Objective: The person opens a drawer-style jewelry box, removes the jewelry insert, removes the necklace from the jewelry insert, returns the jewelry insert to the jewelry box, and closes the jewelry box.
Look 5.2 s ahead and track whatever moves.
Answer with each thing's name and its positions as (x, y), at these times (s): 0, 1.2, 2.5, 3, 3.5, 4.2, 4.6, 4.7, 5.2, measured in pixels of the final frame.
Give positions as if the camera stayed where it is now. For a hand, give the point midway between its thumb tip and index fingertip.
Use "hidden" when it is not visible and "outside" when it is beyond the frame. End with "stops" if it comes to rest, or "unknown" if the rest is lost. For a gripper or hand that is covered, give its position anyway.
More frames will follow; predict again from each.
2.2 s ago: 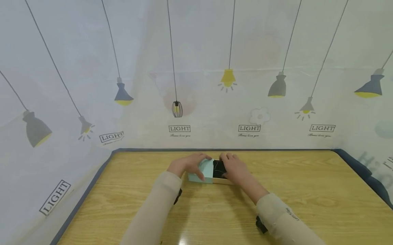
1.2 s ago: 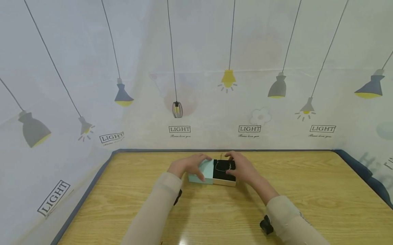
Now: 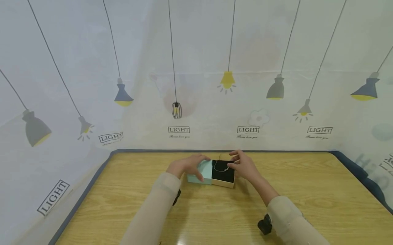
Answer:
black foam jewelry insert: (223, 171) (223, 167) (220, 155) (218, 153) (217, 153) stops
thin silver necklace: (221, 169) (221, 162) (220, 153) (218, 152) (218, 151) (215, 149) stops
left hand: (208, 167) (209, 157) (209, 149) (209, 146) (208, 145) (208, 144) (209, 144) (209, 144) (212, 146)
right hand: (228, 157) (229, 150) (228, 141) (227, 139) (228, 138) (221, 141) (217, 144) stops

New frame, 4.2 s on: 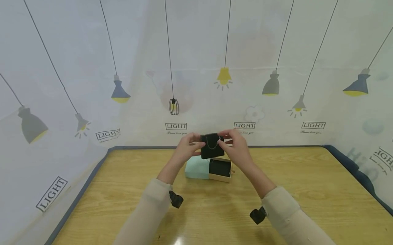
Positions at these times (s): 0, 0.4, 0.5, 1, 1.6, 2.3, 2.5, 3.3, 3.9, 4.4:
black foam jewelry insert: (212, 146) (212, 146) (212, 146) (212, 147) (213, 152) (213, 155) (213, 155) (213, 157) stops
thin silver necklace: (212, 144) (212, 144) (212, 144) (213, 143) (216, 146) (216, 149) (216, 149) (219, 151) (221, 153) (222, 154)
left hand: (205, 140) (206, 140) (207, 140) (209, 142) (213, 147) (213, 148) (212, 149) (211, 151) stops
right hand: (218, 137) (214, 140) (213, 140) (213, 142) (216, 145) (217, 147) (217, 147) (217, 145) (219, 142) (224, 140)

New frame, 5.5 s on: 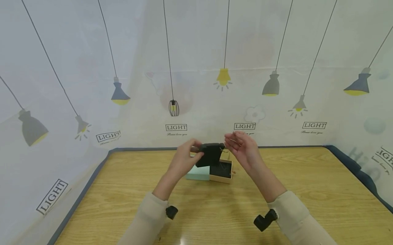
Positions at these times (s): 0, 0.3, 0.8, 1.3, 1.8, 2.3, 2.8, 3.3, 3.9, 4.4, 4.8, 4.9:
black foam jewelry insert: (209, 155) (208, 153) (206, 153) (206, 152) (200, 149) (194, 147) (190, 146) (195, 146) (201, 147) (205, 149) stops
thin silver necklace: (225, 152) (224, 154) (221, 157) (224, 155) (226, 151) (223, 145) (226, 140) (217, 151) (215, 155) stops
left hand: (204, 149) (202, 148) (200, 147) (198, 147) (193, 144) (186, 142) (182, 142) (187, 141) (193, 142) (198, 145) (201, 147) (201, 147)
right hand: (233, 133) (235, 133) (235, 134) (234, 133) (240, 131) (246, 132) (252, 131) (232, 137) (218, 146) (218, 148) stops

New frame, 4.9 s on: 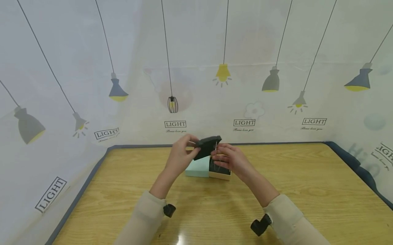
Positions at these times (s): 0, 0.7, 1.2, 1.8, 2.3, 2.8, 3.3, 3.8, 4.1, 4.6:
black foam jewelry insert: (206, 147) (207, 153) (204, 153) (203, 156) (203, 155) (204, 160) (203, 165) stops
thin silver necklace: (216, 154) (218, 156) (218, 156) (220, 156) (220, 156) (221, 157) (224, 157) (227, 157) (230, 157) (233, 156)
left hand: (200, 145) (201, 148) (198, 148) (197, 150) (197, 150) (198, 153) (198, 157) (197, 157) (197, 157) (194, 156)
right hand: (216, 146) (217, 150) (217, 151) (219, 150) (220, 148) (223, 146) (224, 146) (227, 146) (229, 145) (233, 145)

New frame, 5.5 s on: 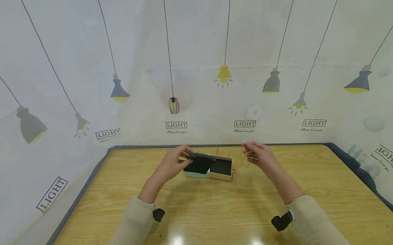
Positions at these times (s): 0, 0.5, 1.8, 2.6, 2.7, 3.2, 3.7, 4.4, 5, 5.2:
thin silver necklace: (243, 155) (249, 154) (260, 151) (269, 152) (270, 151) (274, 151) (274, 151) (272, 151) (270, 153) (269, 154)
right hand: (242, 143) (247, 143) (260, 140) (268, 140) (268, 140) (273, 140) (272, 140) (270, 143) (268, 146) (267, 146)

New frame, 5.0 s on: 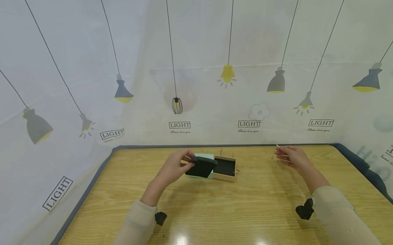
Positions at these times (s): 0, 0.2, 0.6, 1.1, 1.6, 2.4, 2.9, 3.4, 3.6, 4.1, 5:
thin silver necklace: (275, 154) (274, 155) (273, 156) (272, 157) (270, 160) (268, 163) (268, 165) (268, 167) (268, 167) hidden hidden
right hand: (273, 146) (272, 147) (270, 149) (269, 152) (268, 158) (267, 161) (268, 161) (263, 161) (260, 161) (252, 160) (235, 165)

